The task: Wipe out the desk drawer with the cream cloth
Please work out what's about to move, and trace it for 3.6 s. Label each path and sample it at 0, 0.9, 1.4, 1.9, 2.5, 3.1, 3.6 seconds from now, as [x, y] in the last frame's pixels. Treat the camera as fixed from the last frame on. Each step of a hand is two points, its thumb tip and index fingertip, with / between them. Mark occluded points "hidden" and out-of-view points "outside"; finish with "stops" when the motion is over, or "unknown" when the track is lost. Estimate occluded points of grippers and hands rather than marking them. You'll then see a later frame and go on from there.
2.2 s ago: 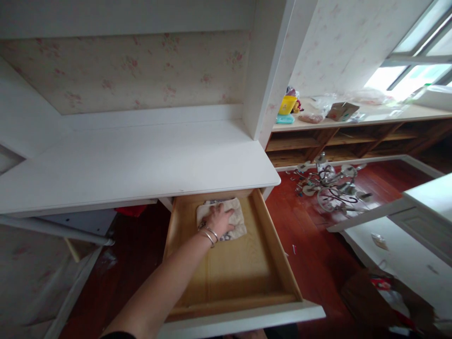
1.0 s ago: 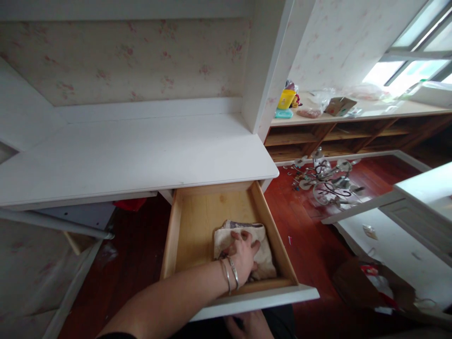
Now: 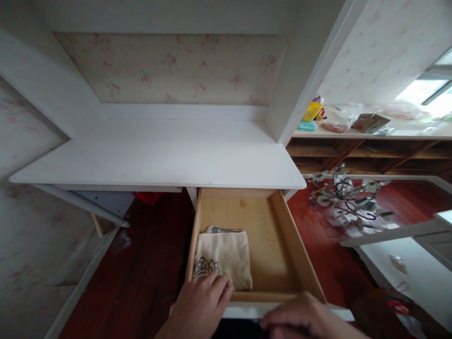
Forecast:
cream cloth with dark pattern: [223, 259] [222, 234] [218, 230] [218, 208] [267, 210] [269, 258] hidden
left hand: [227, 287]/[230, 285] [219, 286]/[221, 295] [219, 286]/[222, 292] [219, 282]/[223, 287] [221, 285]/[223, 289] [223, 291]/[225, 290] [218, 292]/[221, 294]
right hand: [267, 298]/[264, 319] [235, 254]/[218, 241] [224, 238]/[218, 238] [222, 206]/[220, 207] [273, 211]/[270, 213] [284, 273]/[280, 267] unknown

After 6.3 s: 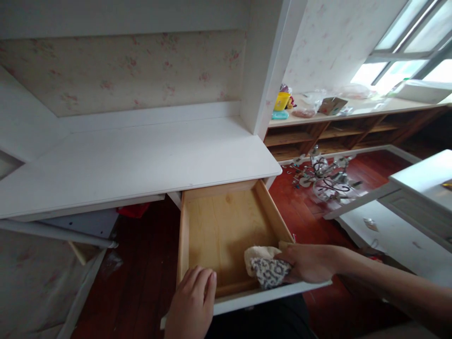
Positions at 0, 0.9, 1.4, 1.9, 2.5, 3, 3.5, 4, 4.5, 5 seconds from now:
cream cloth with dark pattern: hidden [301, 279] [198, 289] [272, 284] [295, 219] [277, 219] [262, 194] [321, 217] [315, 226] [275, 228]
wooden desk drawer with white front: [232, 245] [232, 245] [232, 245] [232, 245] [232, 245] [232, 245] [232, 245] [231, 231] [227, 207] [220, 193]
left hand: [213, 275]/[216, 280] [213, 277]/[216, 281] [163, 300]/[169, 299] [204, 283]/[209, 279] [216, 279]/[216, 270] [216, 280]/[220, 273] [215, 279]/[218, 276] [225, 273]/[225, 266] [217, 219]/[219, 209] [212, 186]/[214, 175]

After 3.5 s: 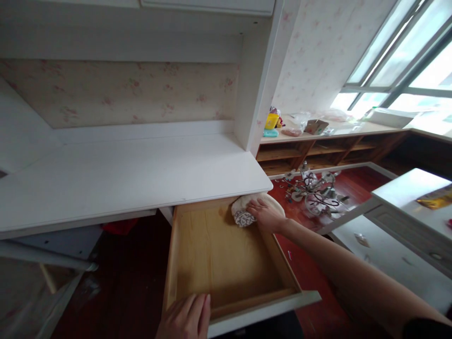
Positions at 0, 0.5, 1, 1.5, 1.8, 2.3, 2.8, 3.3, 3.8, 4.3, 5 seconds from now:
cream cloth with dark pattern: [254, 209] [309, 232] [305, 242] [267, 245] [247, 225] [238, 214] [241, 203] [180, 213] [203, 220] [243, 207] [179, 216]
wooden desk drawer with white front: [226, 262] [223, 249] [220, 223] [214, 207] stops
left hand: [205, 303]/[208, 300] [215, 296]/[216, 288] [209, 235]/[211, 225] [205, 201]/[208, 189] [195, 191]/[194, 186] [167, 183]/[163, 180] stops
right hand: [258, 219]/[247, 211] [318, 232]/[308, 221] [319, 232]/[306, 234] [274, 238]/[264, 238] [251, 219]/[247, 217] [237, 205]/[235, 201] [242, 198]/[241, 193] [184, 206]/[179, 201] [206, 215]/[204, 209] [245, 203]/[243, 197] [185, 210]/[179, 206]

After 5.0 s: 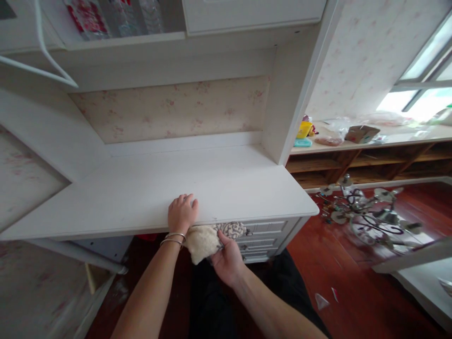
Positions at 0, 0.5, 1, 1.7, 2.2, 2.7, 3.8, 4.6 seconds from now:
cream cloth with dark pattern: [212, 238] [224, 243] [279, 237] [233, 235] [212, 242] [273, 238] [212, 173] [211, 188]
right hand: [217, 232]/[211, 227] [229, 238]/[226, 234] [281, 231]/[278, 222] [237, 229]/[231, 222] [219, 237]/[216, 232] [272, 235]/[270, 226] [218, 160]/[211, 165] [225, 179]/[223, 180]

